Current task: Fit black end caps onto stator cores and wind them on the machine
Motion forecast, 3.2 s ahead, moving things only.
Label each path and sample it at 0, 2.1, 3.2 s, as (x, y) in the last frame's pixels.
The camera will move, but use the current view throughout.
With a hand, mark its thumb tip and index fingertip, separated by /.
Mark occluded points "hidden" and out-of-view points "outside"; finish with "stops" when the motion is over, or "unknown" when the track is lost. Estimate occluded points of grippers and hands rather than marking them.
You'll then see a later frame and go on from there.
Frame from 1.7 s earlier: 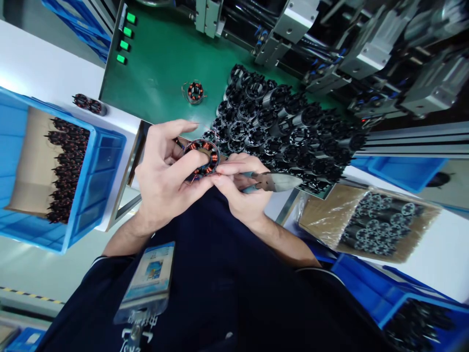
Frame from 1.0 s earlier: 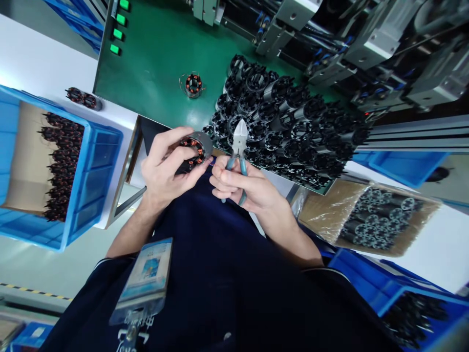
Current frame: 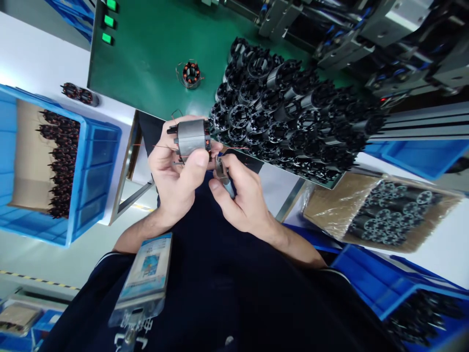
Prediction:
copper-wound stator: (191, 74) (191, 74) (188, 111)
blue-handled wire cutters: (222, 171) (210, 170) (260, 150)
right hand: (211, 183)/(203, 176) (205, 178)/(203, 176) (225, 155)/(217, 152)

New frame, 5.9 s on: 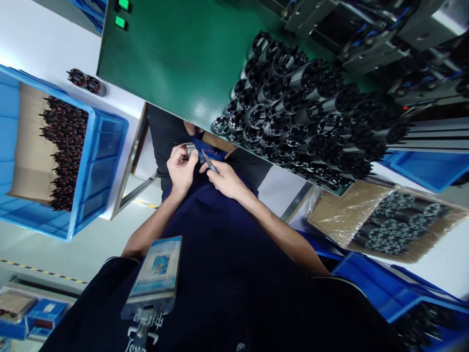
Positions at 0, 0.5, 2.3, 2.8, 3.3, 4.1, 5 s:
copper-wound stator: (188, 153) (19, 151) hidden hidden hidden hidden hidden
blue-handled wire cutters: (209, 162) (209, 164) (170, 61) stops
left hand: (197, 148)/(191, 158) (39, 150)/(41, 155) outside (158, 80)/(150, 76) (208, 53)/outside (462, 249)/outside outside
right hand: (205, 173)/(202, 172) (208, 175)/(202, 165) (249, 195)/(244, 175) (447, 306)/(452, 301) (407, 297)/(447, 315) (421, 298)/(437, 301) outside

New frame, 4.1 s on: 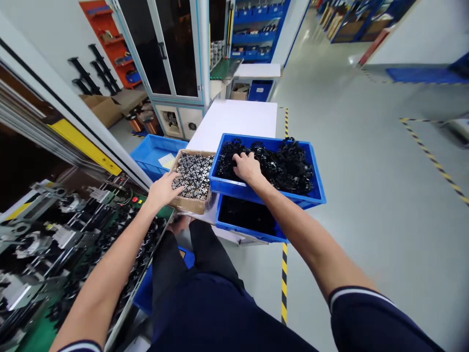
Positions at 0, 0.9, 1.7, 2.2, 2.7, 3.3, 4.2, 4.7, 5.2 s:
pair of steel stator cores: hidden (177, 165) (155, 276) (154, 262) (148, 263) (151, 263) (160, 261) (165, 256) (155, 251)
pair of black end caps: hidden (251, 154) (151, 272) (163, 254) (159, 257) (161, 254) (165, 251) (166, 247) (168, 254)
left hand: (181, 188)/(180, 177) (184, 171)/(181, 166) (146, 260)/(164, 265) (143, 251)/(165, 237) (142, 257)/(160, 241) (146, 257)/(164, 241) (150, 246)/(166, 243) (155, 237)/(165, 243) (143, 240)/(149, 238)
right hand: (233, 167)/(233, 159) (241, 154)/(246, 146) (140, 298)/(142, 267) (157, 280)/(152, 246) (153, 275)/(146, 249) (153, 273)/(151, 247) (160, 260)/(154, 251) (160, 252)/(176, 250) (166, 267)/(170, 259)

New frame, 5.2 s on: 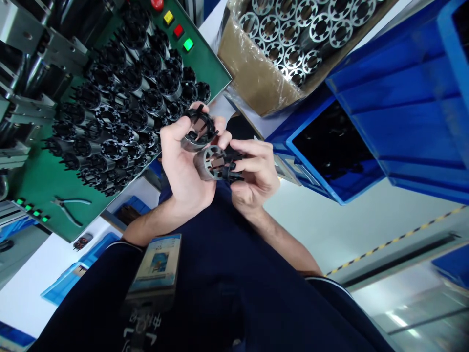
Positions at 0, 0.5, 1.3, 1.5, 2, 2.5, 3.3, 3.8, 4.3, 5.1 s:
pair of steel stator cores: (204, 147) (213, 147) (213, 152) (228, 157) (214, 180) (216, 182) (218, 169) (234, 180) (227, 173) (214, 161)
pair of black end caps: (232, 164) (227, 170) (223, 146) (228, 139) hidden hidden hidden hidden hidden hidden
pair of black end caps: hidden hidden hidden hidden hidden hidden (348, 159) (263, 172) (250, 177) (253, 178)
left hand: (182, 111)/(199, 113) (205, 97)/(221, 109) (203, 108)/(213, 117) (219, 133)/(207, 115) (212, 155)/(229, 159) (212, 164)/(230, 170) (217, 144)/(225, 159) (228, 150)/(256, 151) unknown
right hand: (230, 189)/(227, 170) (217, 191)/(233, 160) (212, 192)/(236, 165) (224, 195)/(242, 163) (274, 150)/(266, 148) (317, 132)/(325, 118) (333, 148)/(338, 145) (256, 181)/(257, 177) (244, 182)/(238, 176) (240, 195)/(246, 183)

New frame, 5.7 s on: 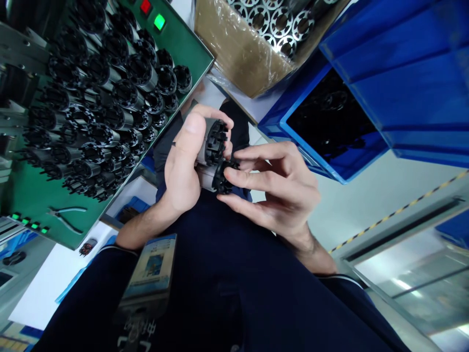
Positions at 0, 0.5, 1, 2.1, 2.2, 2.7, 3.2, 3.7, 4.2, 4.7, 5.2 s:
pair of steel stator cores: (210, 158) (204, 156) (157, 132) (86, 51) (86, 52) hidden hidden hidden hidden hidden hidden
pair of black end caps: (223, 166) (211, 157) (175, 116) hidden hidden hidden hidden hidden hidden hidden hidden
pair of steel stator cores: hidden hidden hidden hidden hidden hidden hidden hidden (277, 45) (196, 171) (193, 174)
left hand: (187, 87)/(232, 136) (174, 78)/(216, 136) (180, 135)/(179, 119) (112, 63)/(78, 35) (111, 58)/(79, 35) outside outside (291, 1)/outside outside/(278, 40) (174, 134)/(210, 138) (176, 155)/(220, 138)
right hand: (217, 196)/(226, 173) (231, 222)/(223, 175) (264, 150)/(247, 86) (232, 162)/(221, 151) (228, 165)/(219, 155) (360, 89)/(347, 66) outside outside unknown

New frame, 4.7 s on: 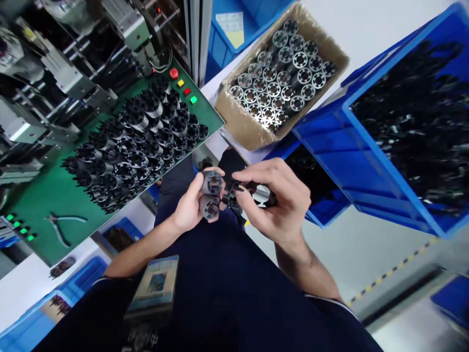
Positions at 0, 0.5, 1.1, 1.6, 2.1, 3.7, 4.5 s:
pair of steel stator cores: (211, 196) (217, 195) (227, 184) (226, 181) (223, 184) hidden (210, 197)
pair of black end caps: (248, 194) (245, 195) (266, 200) (250, 202) (238, 203) hidden hidden
left hand: (205, 169)/(223, 174) (210, 182)/(235, 177) (220, 155)/(227, 162) (210, 142)/(229, 155) (193, 144)/(230, 163) unknown
right hand: (238, 185)/(230, 181) (238, 183)/(229, 178) (265, 216)/(251, 198) (235, 213)/(238, 189) (226, 221)/(246, 208) (253, 188)/(252, 183) (277, 174)/(274, 169)

